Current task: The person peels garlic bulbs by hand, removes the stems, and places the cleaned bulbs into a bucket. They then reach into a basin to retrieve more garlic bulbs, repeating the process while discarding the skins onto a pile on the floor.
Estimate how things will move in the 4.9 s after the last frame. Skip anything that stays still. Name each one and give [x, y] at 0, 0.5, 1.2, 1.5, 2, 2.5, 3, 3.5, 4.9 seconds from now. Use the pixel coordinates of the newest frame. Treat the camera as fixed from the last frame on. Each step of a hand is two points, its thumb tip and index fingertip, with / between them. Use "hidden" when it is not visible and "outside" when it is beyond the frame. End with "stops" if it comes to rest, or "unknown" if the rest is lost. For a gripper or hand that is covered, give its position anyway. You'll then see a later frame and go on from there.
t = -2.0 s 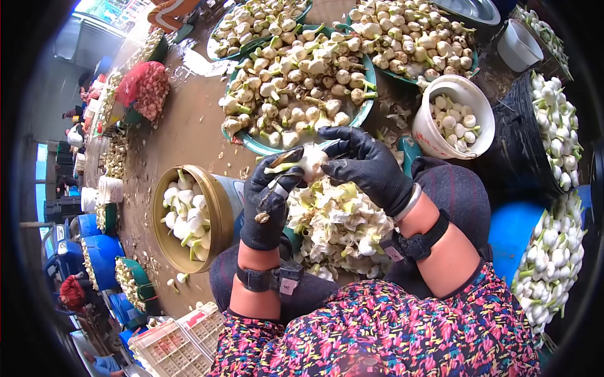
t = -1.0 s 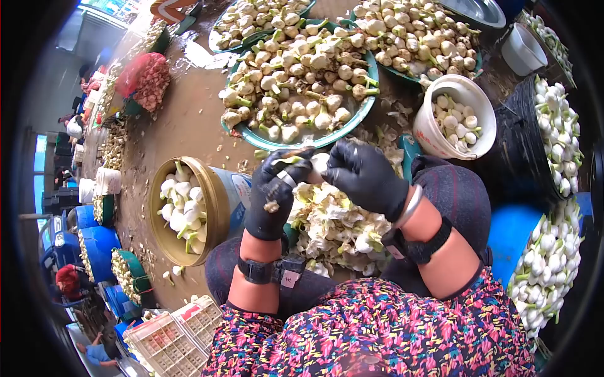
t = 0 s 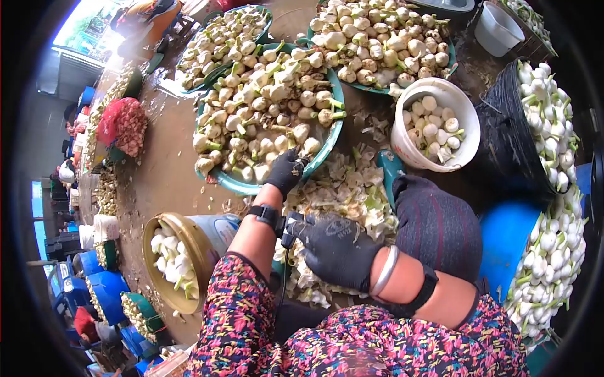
garlic bulb with green stem: hidden [291, 150] [280, 216] [283, 215] [286, 219] [301, 244] [294, 241] [288, 225] hidden
left hand: [299, 159]/[299, 152] [281, 161]/[284, 152] [267, 231]/[264, 220] [270, 232]/[266, 216] [258, 230]/[263, 212] [274, 237]/[280, 224] [274, 232]/[276, 218] [268, 241]/[268, 217] [160, 251]/[158, 246]
right hand: [307, 250]/[286, 228] [302, 222]/[304, 172] [280, 240]/[275, 190] [276, 240]/[279, 193] [282, 227]/[284, 193] [298, 221]/[286, 240] [287, 246]/[290, 248] [281, 241]/[284, 205] [298, 258]/[302, 253]

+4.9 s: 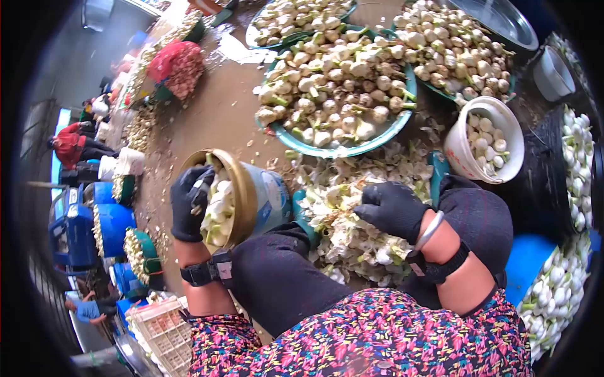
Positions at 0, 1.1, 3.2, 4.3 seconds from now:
round garlic bulb: hidden [365, 162] [355, 169] hidden
left hand: [213, 175]/[211, 171] [345, 171]/[353, 164] [331, 171]/[337, 159] [324, 134]/[324, 127]
right hand: [365, 213]/[367, 210] [361, 178]/[367, 143] [365, 182]/[371, 167] [366, 200]/[366, 177]

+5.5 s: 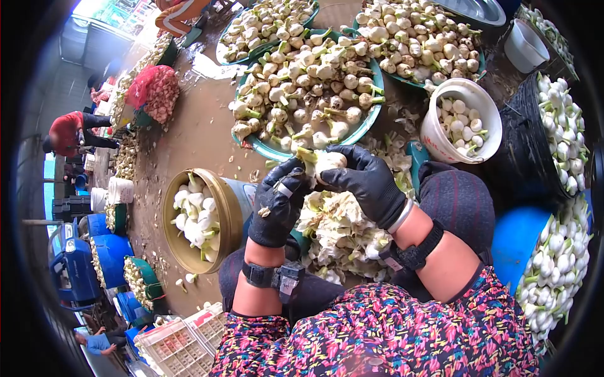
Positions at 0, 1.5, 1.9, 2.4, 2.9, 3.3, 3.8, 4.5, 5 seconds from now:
garlic bulb with short stem: [328, 166] [295, 164] [321, 175] [312, 171] [322, 181] [322, 183] [237, 172] [182, 183] [182, 183]
left hand: [304, 185]/[307, 174] [274, 174]/[278, 170] [301, 183]/[303, 165] [288, 174]/[293, 165] [301, 186]/[302, 170] [315, 186]/[314, 175] [215, 188]/[217, 176] [300, 144]/[299, 134] [291, 171]/[310, 156]
right hand: [326, 176]/[326, 154] [328, 218]/[323, 206] [328, 185]/[328, 170] [334, 207]/[334, 202] [327, 187]/[329, 175] [332, 189]/[333, 183] [347, 228]/[345, 223] [340, 197]/[344, 189] [324, 177]/[318, 142]

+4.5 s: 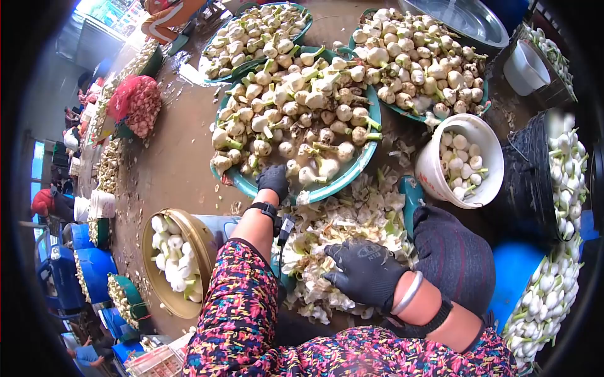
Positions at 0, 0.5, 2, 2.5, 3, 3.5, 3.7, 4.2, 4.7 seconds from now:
garlic bulb with green stem: hidden [316, 249] [319, 264] [294, 255] [302, 239] [464, 157] hidden hidden hidden
left hand: [285, 182]/[285, 169] [277, 272]/[298, 239] [275, 264]/[281, 236] [279, 265]/[279, 248] [281, 246]/[286, 227] [319, 178]/[333, 151] [286, 183]/[288, 170] [272, 186]/[272, 160] [268, 195]/[266, 188]
right hand: [331, 273]/[336, 259] [314, 266]/[309, 224] [326, 245]/[307, 251] [322, 299]/[324, 287] [322, 257]/[332, 248] [330, 278]/[342, 272] [339, 282]/[332, 269] [331, 273]/[333, 248] [329, 272]/[330, 253]

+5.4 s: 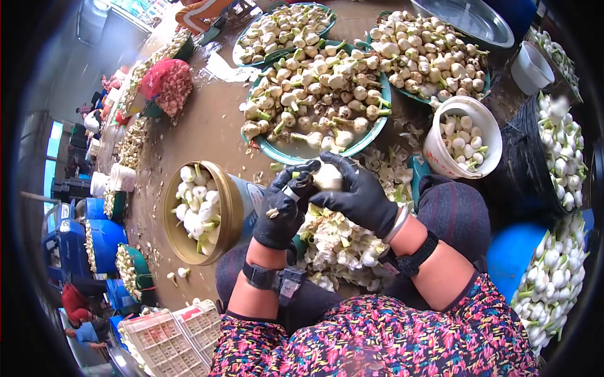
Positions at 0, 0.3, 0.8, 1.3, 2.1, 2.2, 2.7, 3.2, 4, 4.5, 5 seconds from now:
large garlic bulb with green stem: [327, 176] [325, 180] [327, 170] [334, 168] [333, 175] [339, 180] [353, 190] [332, 169] [311, 173] [293, 163] hidden
left hand: [311, 186]/[313, 165] [308, 194]/[312, 178] [305, 185]/[311, 171] [306, 182]/[310, 159] [316, 193]/[319, 180] [315, 193]/[322, 182] [294, 188]/[296, 187] [320, 187]/[312, 159] [299, 183]/[297, 167] [285, 178]/[284, 165] [181, 191]/[182, 186]
right hand: [321, 192]/[322, 159] [320, 192]/[316, 164] [322, 178]/[321, 158] [334, 168]/[326, 157] [333, 174]/[329, 169] [327, 190]/[338, 161] [369, 174]/[340, 164] [340, 177]/[337, 156] [335, 187]/[340, 189] [355, 164]/[359, 166] [338, 185]/[346, 186]

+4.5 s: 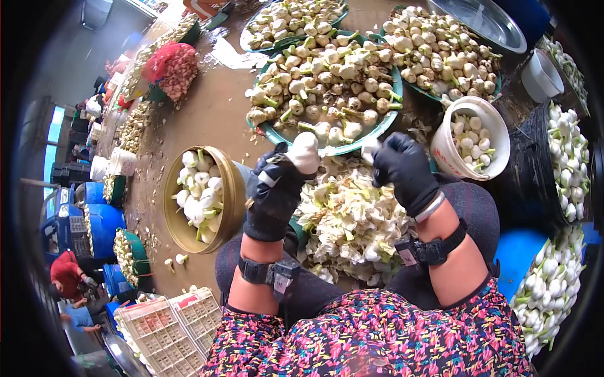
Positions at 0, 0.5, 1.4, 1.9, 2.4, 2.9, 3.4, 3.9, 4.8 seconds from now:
garlic bulb with long thick stem: hidden hidden [326, 128] [342, 160] [355, 156] [354, 163] [358, 164] [356, 160] [354, 167]
left hand: [295, 167]/[295, 154] [183, 177]/[184, 172] [314, 142]/[315, 132] [320, 167]/[327, 149] [325, 162]/[331, 150] [328, 163]/[333, 147] [329, 170]/[334, 160] [335, 174]/[340, 164] [329, 175]/[337, 166]
right hand: [369, 157]/[373, 160] [350, 178]/[357, 180] [359, 156]/[363, 132] [337, 173]/[341, 142] [349, 165]/[352, 143] [351, 163]/[352, 145] [355, 162]/[357, 143] [351, 169]/[355, 139] [345, 166]/[352, 162]

